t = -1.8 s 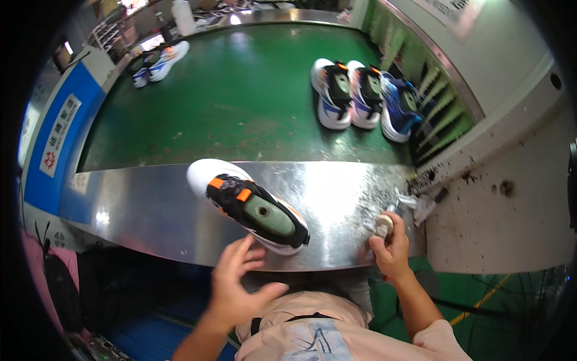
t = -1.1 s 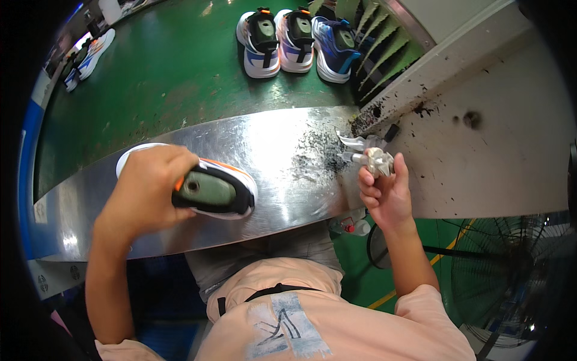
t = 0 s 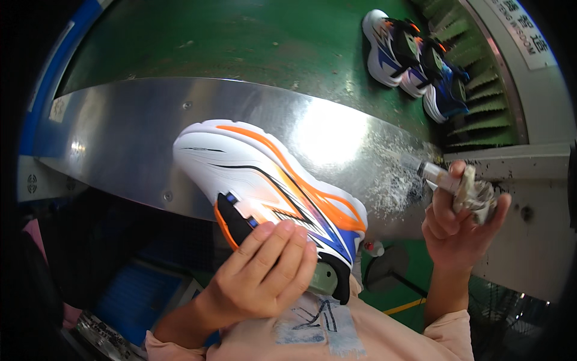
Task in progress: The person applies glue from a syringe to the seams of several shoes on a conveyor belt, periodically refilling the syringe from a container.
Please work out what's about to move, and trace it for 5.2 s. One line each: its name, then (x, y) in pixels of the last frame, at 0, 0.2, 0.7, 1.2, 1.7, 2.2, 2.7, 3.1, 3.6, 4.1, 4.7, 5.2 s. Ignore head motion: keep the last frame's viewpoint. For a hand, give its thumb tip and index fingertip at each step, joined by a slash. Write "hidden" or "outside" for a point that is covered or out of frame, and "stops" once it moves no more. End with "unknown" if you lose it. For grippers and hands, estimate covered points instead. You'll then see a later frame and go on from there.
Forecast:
white sneaker with orange and blue stripes: (275, 203) (269, 196) (269, 194) (266, 196) (263, 194) (284, 207) (307, 209) (316, 206) (328, 186) (366, 207) (371, 217) (341, 214)
clear syringe with cloth-wrapped plunger: (451, 183) (360, 120) (223, 105) (208, 113) (344, 197) (390, 253) (400, 246) (402, 240) (407, 232) (422, 233) (406, 258) (387, 174)
left hand: (294, 259)/(307, 250) (301, 268)/(312, 255) (315, 276)/(316, 257) (309, 276)/(313, 258) (301, 274)/(309, 258) (290, 258)/(301, 250) (294, 248)/(302, 228) (303, 236)/(315, 202) (301, 211)/(356, 167) (363, 223)/(382, 150) (384, 202)/(381, 154) (329, 244)/(361, 213)
right hand: (505, 192)/(450, 168) (481, 82)/(355, 82) (279, 12)/(206, 87) outside/(222, 110) (452, 215)/(341, 195) (461, 267)/(374, 247) (459, 251)/(384, 244) (451, 247)/(383, 240) (443, 244)/(385, 228) (448, 262)/(404, 230) (421, 309)/(394, 255) (421, 170)/(398, 169)

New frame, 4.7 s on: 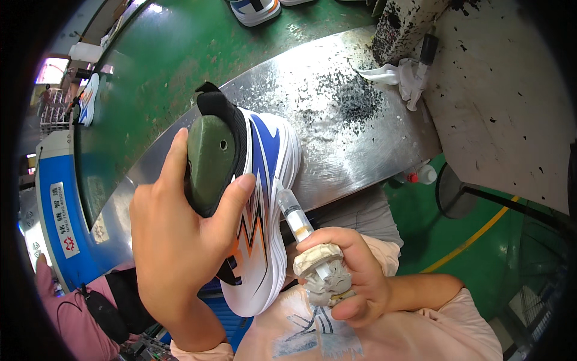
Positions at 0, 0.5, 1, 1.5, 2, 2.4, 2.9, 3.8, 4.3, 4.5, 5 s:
white sneaker with orange and blue stripes: (248, 199) (209, 216) (190, 239) (209, 237) (216, 238) (212, 229) (214, 201) (216, 179) (207, 221) (208, 225) (160, 29)
clear syringe with cloth-wrapped plunger: (307, 239) (257, 131) (138, 234) (174, 242) (281, 253) (353, 231) (336, 233) (381, 155) (264, 125) (250, 135) (331, 134)
left hand: (233, 181)/(198, 137) (216, 248)/(210, 211) (207, 273)/(196, 269) (217, 279)/(203, 277) (204, 273)/(193, 273) (205, 264)/(167, 252) (191, 238)/(153, 208) (179, 210)/(158, 162) (204, 261)/(165, 246) (203, 262)/(167, 248) (149, 49)/(120, 48)
right hand: (347, 326)/(302, 234) (299, 87)/(247, 122) (86, 205)/(159, 220) (100, 252)/(207, 229) (317, 357)/(303, 241) (477, 249)/(350, 224) (396, 324)/(332, 228) (420, 261)/(368, 152) (256, 174)/(259, 113) (249, 181)/(239, 126) (317, 183)/(321, 132)

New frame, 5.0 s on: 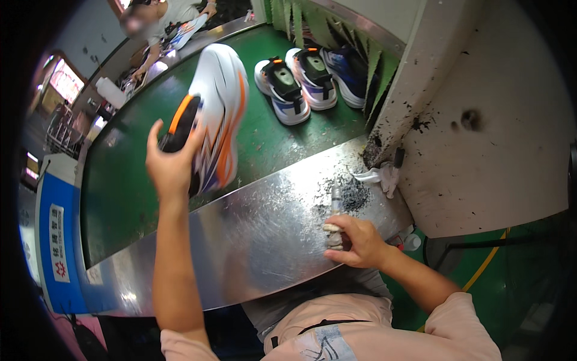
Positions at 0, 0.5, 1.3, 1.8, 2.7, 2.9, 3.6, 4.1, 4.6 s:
white sneaker with orange and blue stripes: (212, 122) (248, 106) stops
clear syringe with cloth-wrapped plunger: (336, 221) (335, 218) (352, 218) (335, 220) (343, 231) (360, 225) (359, 214) (359, 206) (359, 206)
left hand: (204, 138)/(173, 124) (205, 179)/(197, 164) (199, 199)/(187, 191) (198, 200)/(187, 194) (201, 204)/(191, 199) (211, 194)/(198, 190) (217, 190)/(206, 193) (200, 197)/(189, 192) (198, 200)/(188, 194)
right hand: (327, 255)/(330, 220) (323, 256)/(325, 219) (336, 249)/(343, 215) (318, 250)/(327, 217) (340, 250)/(343, 220) (359, 236)/(364, 209) (359, 225)/(365, 195) (389, 209)/(397, 185) (384, 205)/(391, 185)

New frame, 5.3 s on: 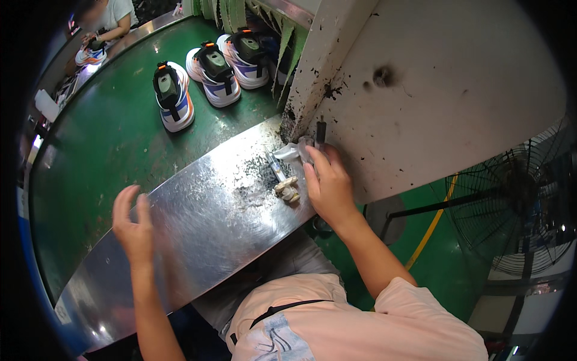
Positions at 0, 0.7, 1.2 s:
black-tipped syringe: (320, 140) (250, 173) (251, 184)
left hand: (141, 199)/(133, 187) (251, 193)/(240, 167) (252, 199)/(243, 170)
right hand: (305, 168)/(309, 149) (263, 205)/(274, 171) (265, 201)/(239, 169)

